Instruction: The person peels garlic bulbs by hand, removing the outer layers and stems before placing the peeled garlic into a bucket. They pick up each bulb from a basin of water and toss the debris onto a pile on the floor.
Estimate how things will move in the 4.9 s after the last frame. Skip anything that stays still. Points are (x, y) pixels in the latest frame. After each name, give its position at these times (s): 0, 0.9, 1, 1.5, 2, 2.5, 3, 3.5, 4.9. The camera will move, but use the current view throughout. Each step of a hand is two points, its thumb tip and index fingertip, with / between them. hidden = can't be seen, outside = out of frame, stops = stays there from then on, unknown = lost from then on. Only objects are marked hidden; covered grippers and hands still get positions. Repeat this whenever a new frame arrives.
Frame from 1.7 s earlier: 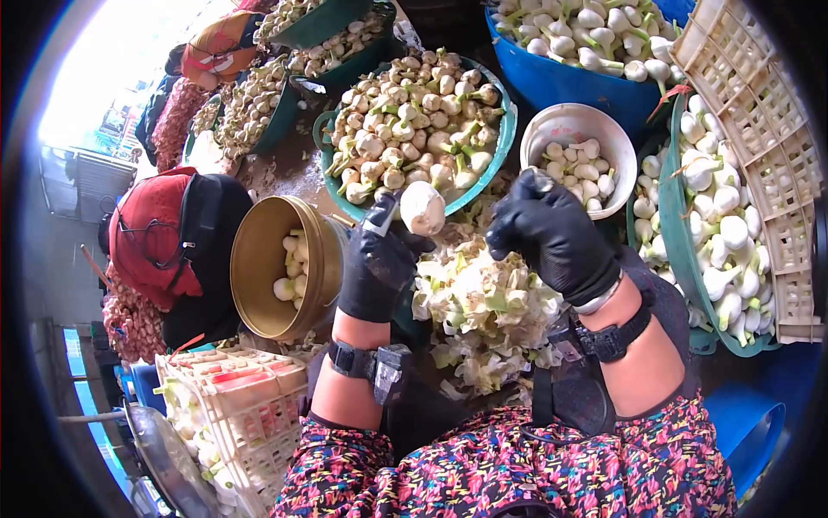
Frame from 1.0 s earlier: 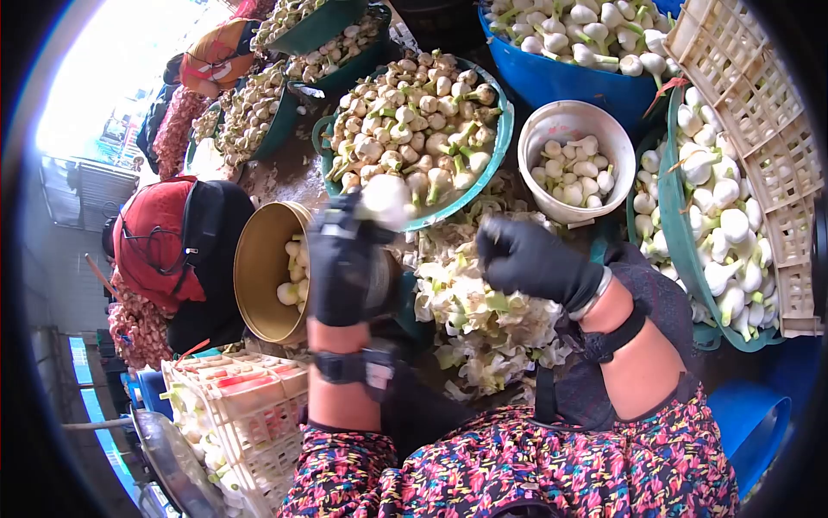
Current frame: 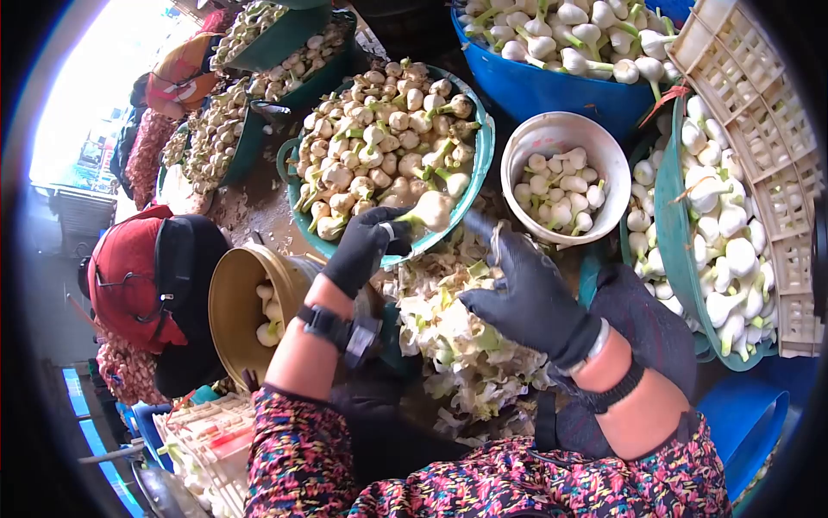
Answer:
garlic bulb with green stem: (432, 210) (461, 278) (460, 278) (463, 272) (469, 316) (469, 286) (466, 277) (465, 283) (409, 257)
left hand: (400, 227)/(410, 212) (426, 314)/(425, 292) (426, 310)/(426, 287) (430, 312)/(432, 282) (424, 323)/(439, 303) (418, 318)/(429, 299) (410, 316)/(412, 273) (428, 315)/(427, 284) (348, 314)/(356, 278)
right hand: (470, 292)/(474, 224) (448, 324)/(458, 256) (449, 323)/(458, 257) (452, 315)/(461, 253) (472, 318)/(444, 305) (458, 332)/(447, 315) (472, 314)/(452, 296) (467, 340)/(457, 298) (460, 350)/(467, 315)

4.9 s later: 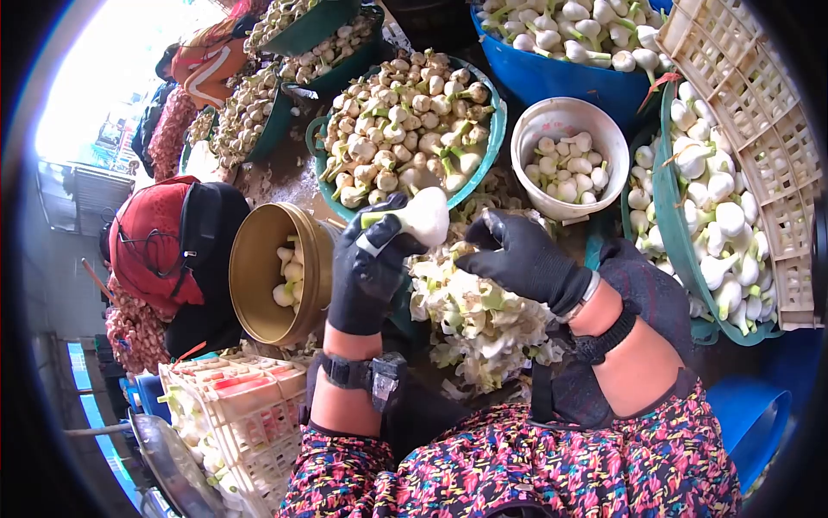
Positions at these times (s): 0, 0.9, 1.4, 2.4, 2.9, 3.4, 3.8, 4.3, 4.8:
garlic bulb with green stem: (455, 181) (469, 168) (471, 187) (474, 247) (474, 238) (423, 215) (436, 227) hidden hidden
garlic bulb with green stem: (424, 216) (278, 279) stops
left hand: (371, 226)/(380, 203) (451, 183)/(452, 181) (448, 193)/(453, 186) (446, 227)/(455, 217) (446, 245)/(452, 210) (395, 213)/(398, 201) (402, 214)/(398, 193) (371, 193)/(373, 184) (407, 201)/(413, 199)
right hand: (466, 273)/(473, 247) (516, 185)/(514, 171) (460, 216)/(481, 151) (481, 211)/(457, 228) (487, 205)/(460, 217) (483, 320)/(479, 305) (449, 245)/(456, 232) (483, 257)/(494, 260) (486, 231)/(499, 236)

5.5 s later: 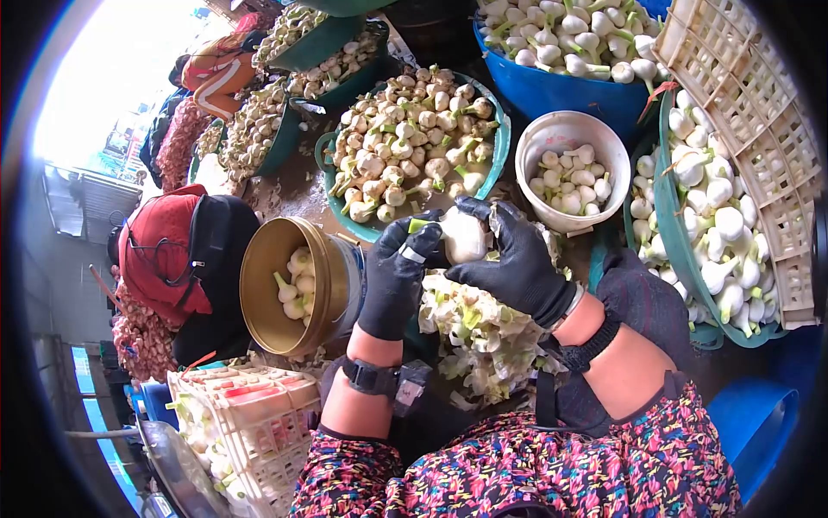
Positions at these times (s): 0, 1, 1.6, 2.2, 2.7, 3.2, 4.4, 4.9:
large garlic bulb with green stem: (463, 236) (468, 290) (479, 278) (406, 222) (438, 222) (278, 237) hidden hidden
left hand: (429, 233)/(434, 214) (444, 262)/(451, 234) (457, 272)/(459, 252) (402, 239)/(389, 223) (416, 238)/(423, 229) (261, 241)/(263, 235) (447, 237)/(458, 223) (448, 242)/(449, 219)
right hand: (451, 273)/(465, 204) (466, 251)/(448, 268) (476, 250)/(469, 237) (512, 251)/(512, 250) (470, 228)/(471, 221) (501, 280)/(507, 279) (452, 251)/(463, 202) (469, 251)/(475, 216)

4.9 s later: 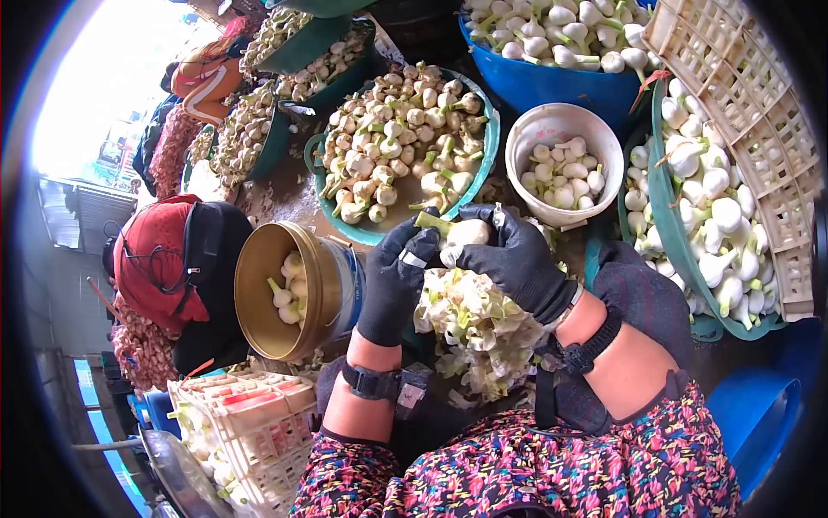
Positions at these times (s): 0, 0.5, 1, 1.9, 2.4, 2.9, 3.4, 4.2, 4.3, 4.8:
garlic bulb with green stem: (467, 236) (469, 236) (465, 302) (433, 238) (454, 251) (448, 253) (439, 245) hidden hidden hidden
brownish garlic bulb with green stem: hidden hidden hidden hidden hidden (430, 205) (430, 205) (430, 205) (430, 201) (452, 214)
left hand: (434, 244)/(435, 219) (435, 247)/(435, 225) (444, 263)/(446, 238) (406, 250)/(411, 230) (438, 260)/(437, 238) (427, 256)/(428, 232) (415, 241)/(417, 230) (413, 216)/(412, 195) (424, 217)/(417, 194) (427, 229)/(434, 219)
right hand: (456, 253)/(462, 216) (466, 242)/(461, 215) (463, 292)/(449, 276) (481, 281)/(478, 262) (468, 264)/(473, 253) (466, 257)/(463, 234) (476, 270)/(476, 261) (486, 286)/(490, 268) (490, 279)/(493, 257) (460, 250)/(459, 202)

